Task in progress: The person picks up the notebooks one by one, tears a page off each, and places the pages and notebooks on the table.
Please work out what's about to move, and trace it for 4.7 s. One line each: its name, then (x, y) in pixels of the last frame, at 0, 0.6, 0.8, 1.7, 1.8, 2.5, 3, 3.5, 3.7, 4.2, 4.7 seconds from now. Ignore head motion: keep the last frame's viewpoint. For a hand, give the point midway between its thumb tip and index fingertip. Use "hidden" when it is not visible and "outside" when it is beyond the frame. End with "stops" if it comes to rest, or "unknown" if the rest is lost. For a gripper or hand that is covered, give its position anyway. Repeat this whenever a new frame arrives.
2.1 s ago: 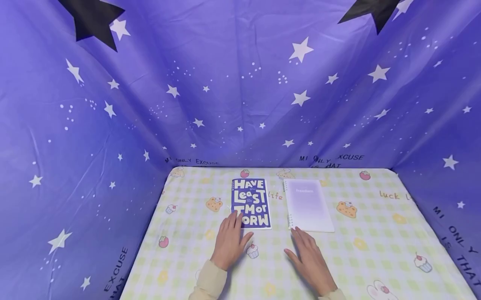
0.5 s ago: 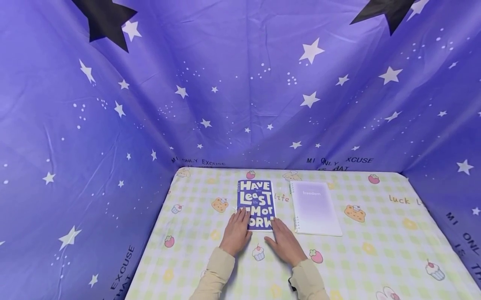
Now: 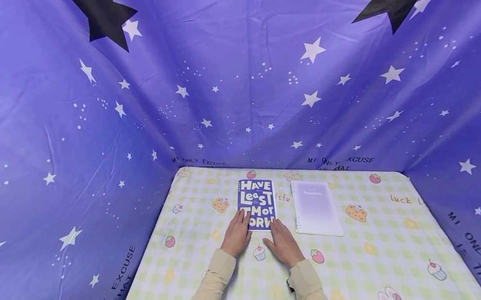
left hand: (256, 222) (255, 221) (255, 221) (254, 223) (254, 223) (254, 221) (255, 213) (256, 204) (257, 203) (252, 203) (244, 202)
right hand: (274, 232) (274, 229) (277, 223) (280, 217) (279, 216) (269, 213) (263, 212) (257, 213) (254, 213) (249, 216) (241, 218)

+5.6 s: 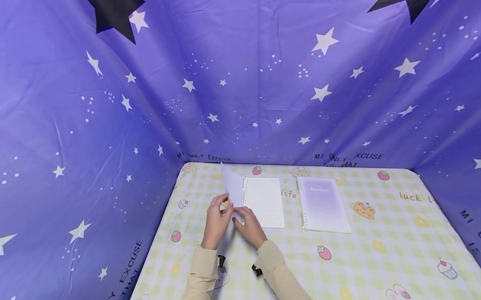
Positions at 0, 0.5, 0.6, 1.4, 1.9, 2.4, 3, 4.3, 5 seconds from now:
left hand: (237, 199) (230, 202) (229, 203) (220, 212) (217, 216) (216, 217) (223, 210) (251, 217) (251, 221)
right hand: (239, 216) (243, 222) (244, 222) (244, 224) (244, 224) (244, 223) (247, 212) (268, 196) (278, 192)

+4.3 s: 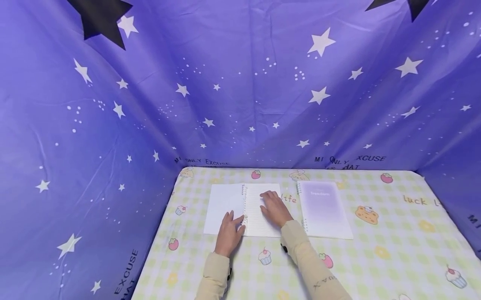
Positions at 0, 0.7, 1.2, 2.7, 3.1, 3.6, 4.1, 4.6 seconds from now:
white lined notebook page: (262, 212) (262, 212) (262, 212) (268, 216) stops
left hand: (249, 223) (249, 228) (249, 228) (249, 228) (250, 228) (254, 226) (251, 214) (252, 211)
right hand: (267, 201) (278, 196) (280, 194) (280, 194) (282, 192) (278, 195) (275, 203) (273, 211)

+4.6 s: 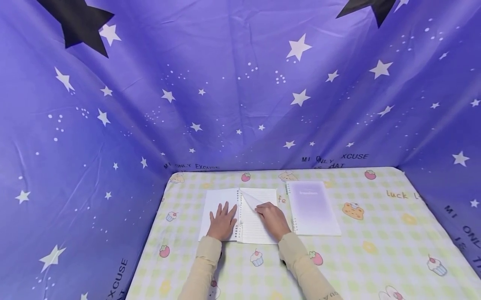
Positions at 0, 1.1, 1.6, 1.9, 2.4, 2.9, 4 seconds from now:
right hand: (263, 212) (259, 216) (260, 216) (259, 216) (261, 221) (261, 225) (267, 222)

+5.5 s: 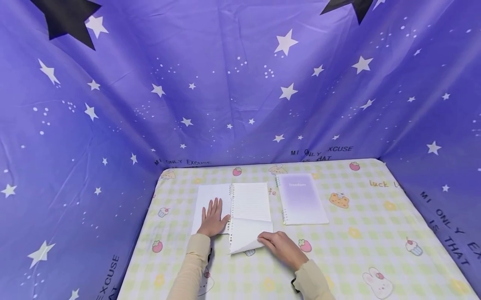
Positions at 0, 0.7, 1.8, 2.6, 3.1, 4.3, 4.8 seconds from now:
white lined notebook page: (249, 233) (248, 237) (246, 240) (250, 250) (248, 254) (257, 269) (264, 250)
right hand: (263, 242) (262, 249) (260, 260) (265, 267) (263, 271) (264, 260) (271, 236)

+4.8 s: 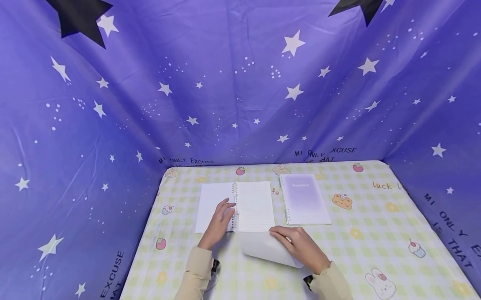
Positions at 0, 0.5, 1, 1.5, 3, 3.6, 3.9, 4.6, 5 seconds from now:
white lined notebook page: (268, 248) (266, 235) (256, 235) (251, 252) (252, 268) stops
left hand: (240, 207) (248, 225) (237, 224) (236, 235) (238, 244) (236, 239) (230, 230) (210, 218) (206, 220)
right hand: (276, 235) (276, 220) (274, 213) (269, 225) (271, 238) (270, 234) (265, 231) (248, 225) (238, 226)

